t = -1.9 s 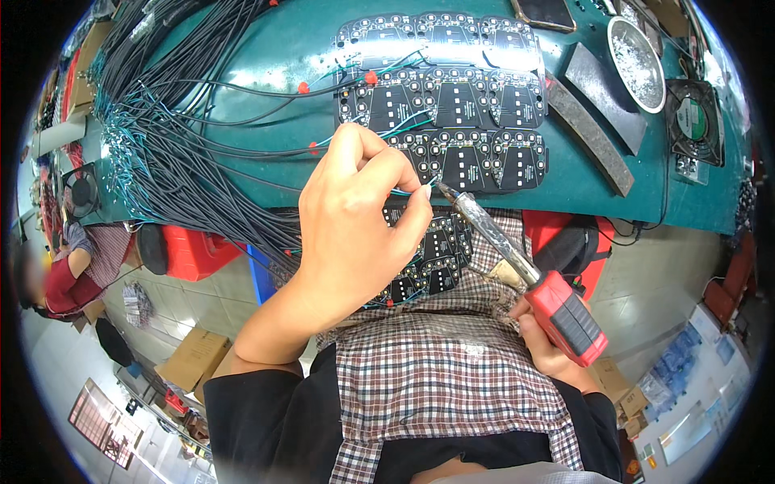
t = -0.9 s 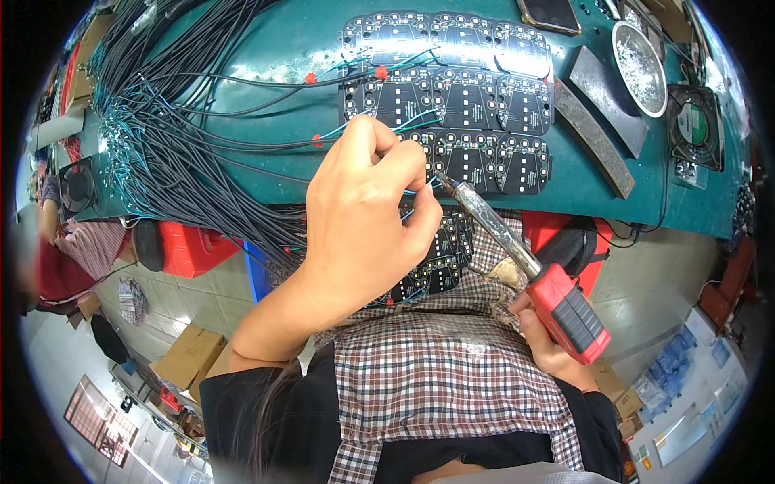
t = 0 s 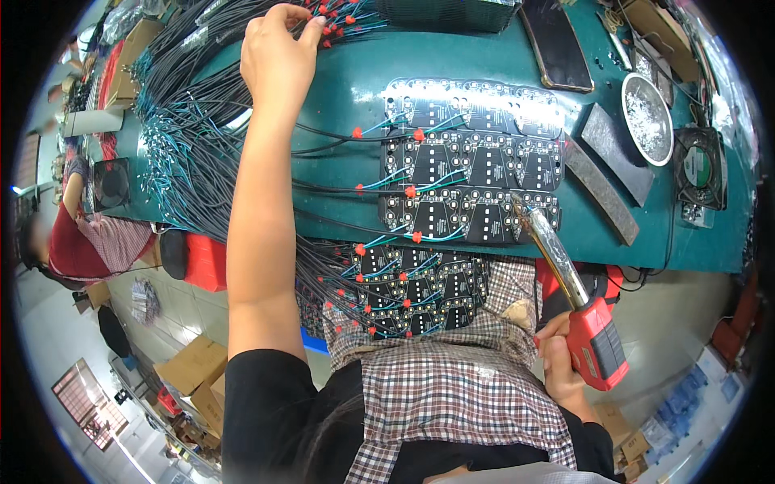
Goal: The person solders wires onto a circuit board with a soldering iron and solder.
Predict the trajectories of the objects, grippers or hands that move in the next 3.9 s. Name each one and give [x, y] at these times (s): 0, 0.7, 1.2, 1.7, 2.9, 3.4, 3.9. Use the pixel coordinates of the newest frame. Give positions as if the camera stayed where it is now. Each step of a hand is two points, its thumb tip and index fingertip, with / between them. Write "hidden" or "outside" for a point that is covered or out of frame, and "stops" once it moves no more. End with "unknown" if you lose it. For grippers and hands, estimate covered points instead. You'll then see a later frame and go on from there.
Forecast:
red soldering gun: [582, 310] [594, 302] [591, 240] [584, 229] [591, 240] [582, 248] [579, 244]
black cable with red clip: [236, 67] [225, 45] [346, 153] [345, 156] [306, 155] [339, 156] [339, 156]
left hand: [319, 16]/[304, 12] outside [496, 123]/[479, 119] [495, 126]/[478, 124] [497, 136]/[489, 133] stops
right hand: [550, 337]/[550, 345] [556, 328]/[555, 334] [563, 280]/[567, 261] [553, 275]/[556, 260] [563, 276]/[557, 278] [546, 287]/[554, 272] [547, 286]/[551, 274]

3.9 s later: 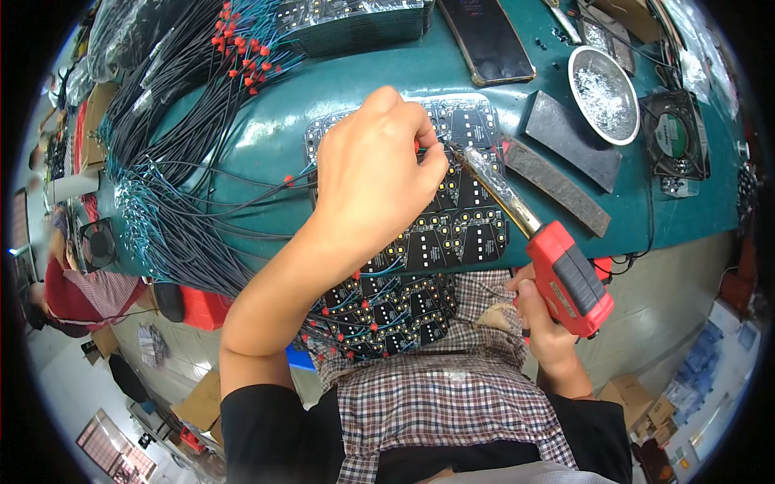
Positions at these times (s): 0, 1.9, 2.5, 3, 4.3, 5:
red soldering gun: [542, 240] [590, 248] [567, 280] [543, 292] [550, 296] [560, 296]
black cable with red clip: [279, 201] [292, 211] stops
black cable with red clip: hidden [174, 137] [293, 240] stops
left hand: [429, 147]/[416, 147] [242, 62]/[236, 69] [429, 193]/[414, 197] [425, 198]/[412, 206] [428, 204]/[420, 203] [429, 204]/[420, 203]
right hand: [513, 288]/[516, 275] [554, 288]/[552, 276] [530, 318]/[531, 304] [509, 330]/[514, 318] [515, 335]/[521, 321] [521, 334]/[525, 322]

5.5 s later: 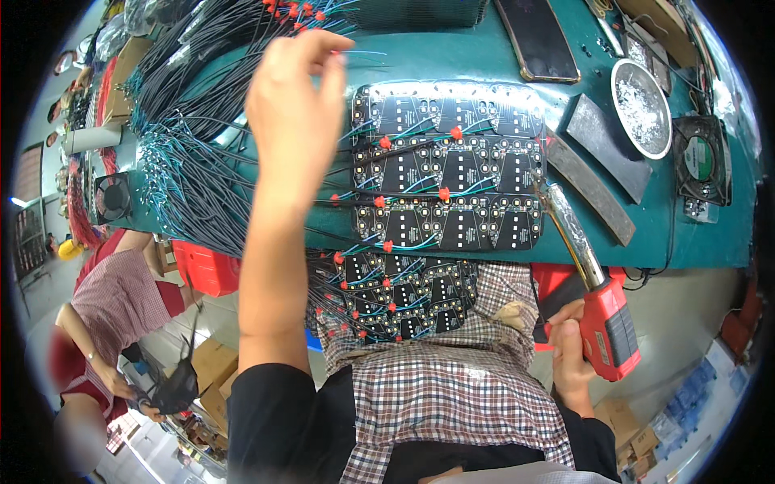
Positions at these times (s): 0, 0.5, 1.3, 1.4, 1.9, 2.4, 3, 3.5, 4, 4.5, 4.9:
red soldering gun: [598, 293] [597, 299] [555, 329] [555, 328] [565, 333] [568, 337] [554, 335] [571, 339] [633, 332] [667, 280] [668, 265]
black circuit board panel: [449, 167] [449, 167] [449, 167] [449, 167] [449, 167] [449, 167] [449, 167] [449, 167] [457, 175] [117, 292] [409, 287]
black cable with red clip: [242, 111] [250, 109] [321, 240] [320, 240] [323, 240] [325, 238] [326, 237] [326, 238] [308, 243] hidden hidden
left hand: [350, 65]/[349, 56] [382, 84]/[370, 79] [465, 242]/[452, 248] [465, 241]/[453, 248] [466, 234]/[450, 246] [465, 244]/[461, 245] [470, 243]/[464, 245] [469, 243]/[465, 247] [441, 264]/[460, 243] [183, 322]/[147, 319] [399, 327]/[424, 309]
right hand: [562, 324]/[561, 321] [563, 329]/[563, 325] [522, 355]/[529, 347] [522, 355]/[529, 347] [525, 359]/[531, 352] [530, 361]/[532, 355] [523, 361]/[528, 353] [533, 362]/[535, 357] [590, 351]/[594, 333] [638, 294]/[633, 277] [642, 278]/[636, 264]

